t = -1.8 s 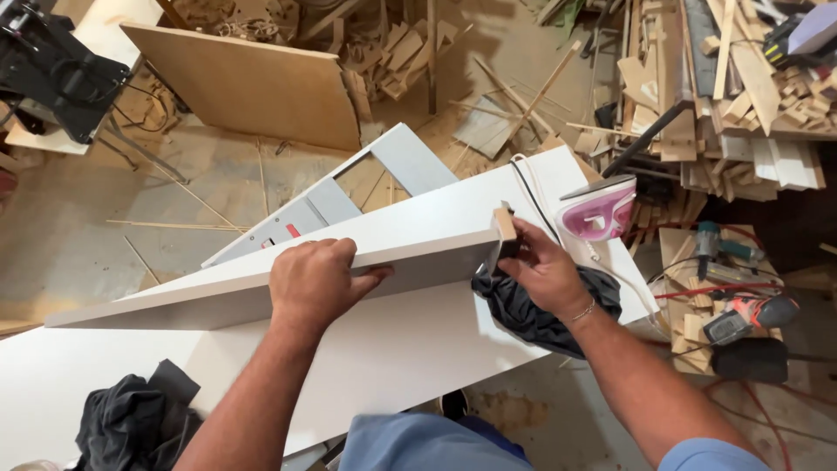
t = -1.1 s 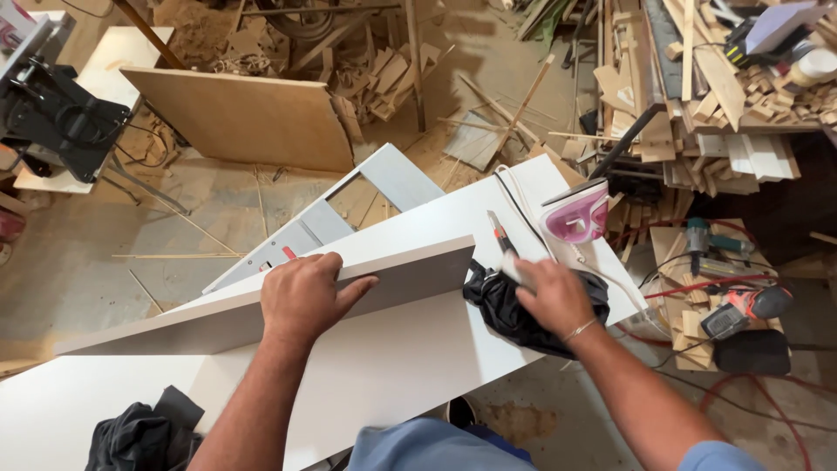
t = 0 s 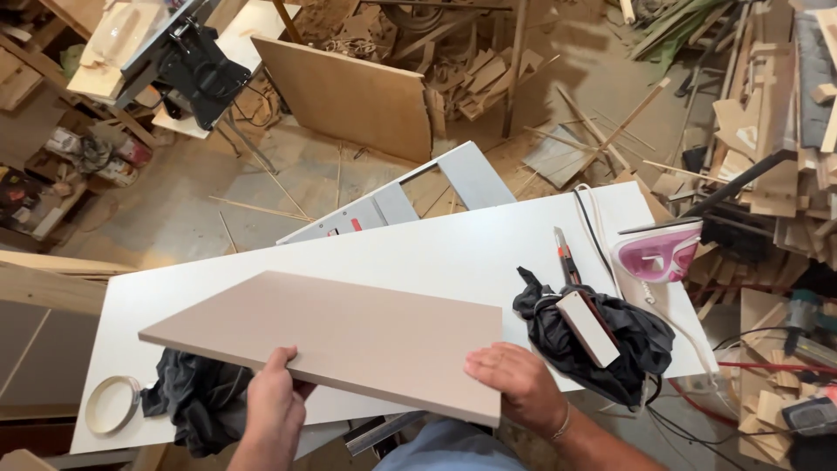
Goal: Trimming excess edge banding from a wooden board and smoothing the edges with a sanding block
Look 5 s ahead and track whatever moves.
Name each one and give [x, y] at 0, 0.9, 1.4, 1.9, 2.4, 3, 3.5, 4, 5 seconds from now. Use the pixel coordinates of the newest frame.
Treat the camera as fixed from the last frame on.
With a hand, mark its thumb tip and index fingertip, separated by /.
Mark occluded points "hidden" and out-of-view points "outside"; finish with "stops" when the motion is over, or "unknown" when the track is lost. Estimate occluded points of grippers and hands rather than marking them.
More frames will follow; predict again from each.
beige laminated board: [340, 338] [429, 278] [355, 337] [356, 321] [350, 311] [348, 316] [344, 316] stops
sanding block: [587, 327] [587, 327] [587, 327] [590, 316] [594, 310] [562, 350] [559, 348] [554, 348] [561, 355]
left hand: [293, 347]/[290, 351] [355, 307]/[337, 296] [352, 344]/[337, 336] [356, 331]/[344, 325] [455, 341]/[440, 324] [468, 344]/[436, 330] stops
right hand: [482, 372]/[464, 370] [546, 266]/[621, 207] [506, 357]/[518, 338] [561, 333]/[582, 296] [580, 319]/[604, 306] [564, 371]/[563, 326] [564, 368]/[565, 322] [564, 366]/[561, 327] [565, 375]/[579, 317]

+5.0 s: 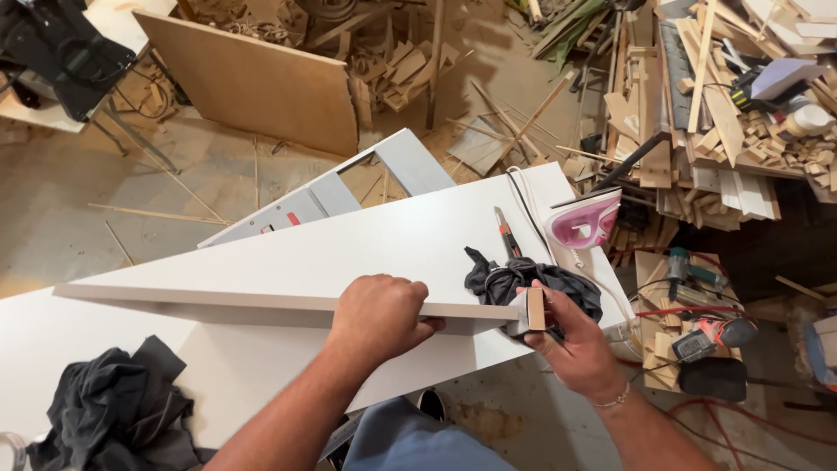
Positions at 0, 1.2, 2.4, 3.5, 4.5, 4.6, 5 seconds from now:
beige laminated board: [294, 311] [295, 315] [293, 338] [327, 346] [312, 359] [312, 359] [322, 358]
sanding block: [528, 313] [529, 333] [550, 377] outside outside outside [453, 414]
left hand: [436, 324]/[404, 314] [477, 333]/[487, 291] [282, 365]/[276, 345] [327, 425]/[345, 393] [318, 468]/[345, 430] [316, 416]/[328, 379] [281, 333]/[272, 293]
right hand: [527, 334]/[532, 280] [528, 342]/[541, 307] [554, 363]/[553, 344] outside outside/[353, 433] [326, 470]/[367, 426] [458, 399]/[492, 396]

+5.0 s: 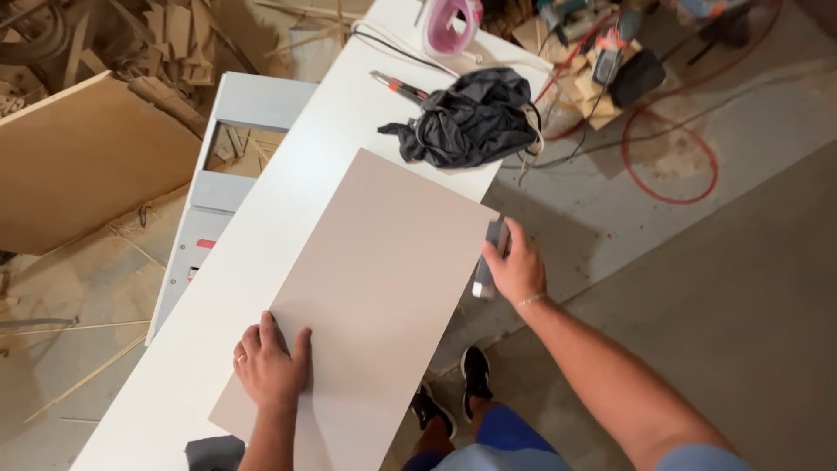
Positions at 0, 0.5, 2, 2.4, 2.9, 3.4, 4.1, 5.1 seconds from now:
beige laminated board: [356, 318] [370, 303] stops
sanding block: [492, 258] [458, 306] outside [402, 423] [450, 333] [478, 256] outside [436, 333]
left hand: [303, 332]/[264, 312] [368, 338]/[343, 299] [364, 346]/[345, 297] [364, 347]/[345, 299] [364, 355]/[345, 306] [360, 354]/[342, 305] stops
right hand: [485, 247]/[508, 222] [447, 284]/[454, 273] outside/[372, 446] [387, 410]/[410, 383] [438, 317]/[463, 295] [471, 241]/[497, 232] outside/[371, 450] [427, 317]/[453, 300]

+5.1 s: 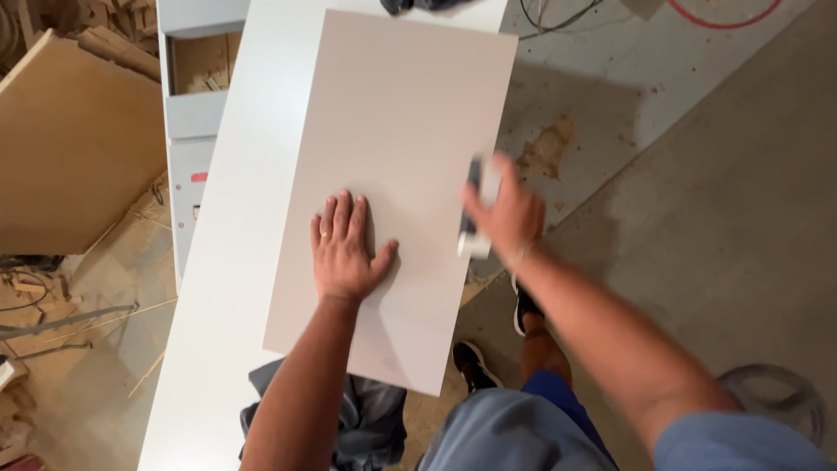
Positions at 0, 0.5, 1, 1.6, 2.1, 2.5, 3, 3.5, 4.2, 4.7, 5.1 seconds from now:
beige laminated board: [392, 194] [391, 178] [391, 184] [391, 193] [389, 191] [391, 196] [392, 202] [393, 207] [392, 212] [386, 210] [390, 205]
sanding block: [477, 205] [443, 363] [463, 295] [481, 222] [493, 175] [538, 39] [485, 227] [470, 416] [668, 252] [598, 92] outside
left hand: [396, 246]/[361, 199] [391, 238]/[358, 192] [392, 240]/[359, 193] [396, 246]/[362, 201] [391, 244]/[360, 200] [392, 245]/[360, 202] [393, 247]/[361, 202] [390, 239]/[360, 201] [422, 218]/[378, 201] [451, 246]/[405, 223] [460, 238]/[403, 220]
right hand: [462, 190]/[489, 163] [423, 348]/[439, 316] [444, 283]/[462, 256] [460, 211]/[474, 177] [474, 153]/[488, 126] [535, 17]/[549, 6] [473, 220]/[493, 185] [464, 429]/[456, 396] [652, 252]/[664, 205] [584, 96]/[591, 9] outside

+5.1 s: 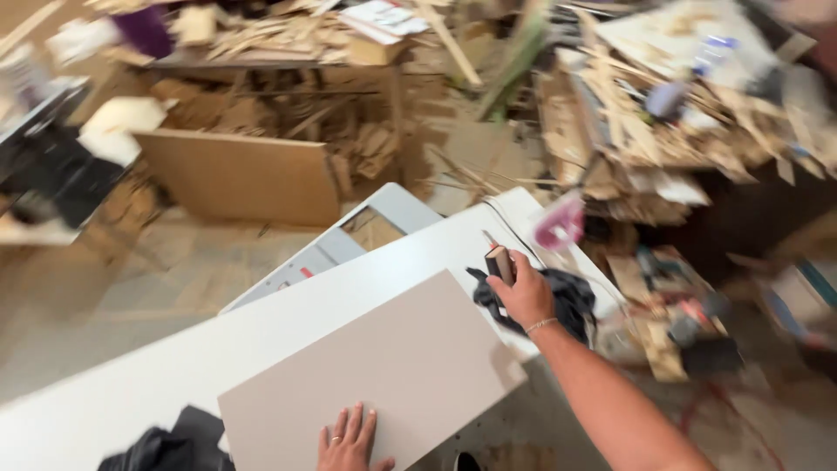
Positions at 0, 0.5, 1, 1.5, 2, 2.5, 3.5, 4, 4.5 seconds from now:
sanding block: [501, 267] [464, 248] [473, 249] stops
dark grey cloth with white print: [547, 301] [547, 301] [536, 307] [534, 307] [532, 347] [550, 401] outside outside outside
left hand: [391, 462]/[371, 409] [410, 454]/[369, 416] [430, 450]/[398, 413] [503, 362]/[478, 340] [522, 295]/[527, 289] [520, 330]/[523, 333] [520, 445]/[504, 464] [483, 400]/[470, 422] [352, 429]/[314, 397]
right hand: [489, 282]/[510, 254] [457, 257]/[459, 236] [528, 294]/[532, 296] [515, 307]/[523, 309] [559, 326]/[550, 321] [565, 371]/[564, 357] outside outside [524, 441]/[528, 437]

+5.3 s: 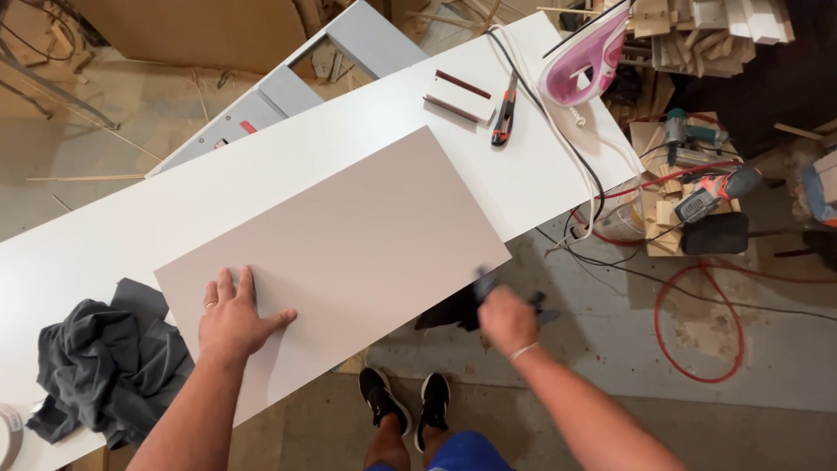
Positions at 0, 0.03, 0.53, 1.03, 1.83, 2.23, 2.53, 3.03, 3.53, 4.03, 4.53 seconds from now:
dark grey cloth with white print: [477, 306] [478, 307] [508, 300] [433, 342] [364, 399] [336, 416] [337, 405] [302, 442] [288, 421] [366, 370] [522, 287]
left hand: [295, 310]/[244, 268] [295, 310]/[244, 268] [294, 324]/[246, 266] [280, 344]/[245, 271] [255, 361]/[250, 283] stops
right hand: [491, 302]/[495, 302] [481, 310]/[486, 306] [497, 300]/[507, 303] [465, 322]/[472, 326] [381, 373]/[391, 374] [356, 395]/[363, 402] [321, 418]/[321, 427] [326, 404]/[338, 407] [274, 444]/[286, 440] [391, 363]/[397, 368] [532, 278]/[540, 280]

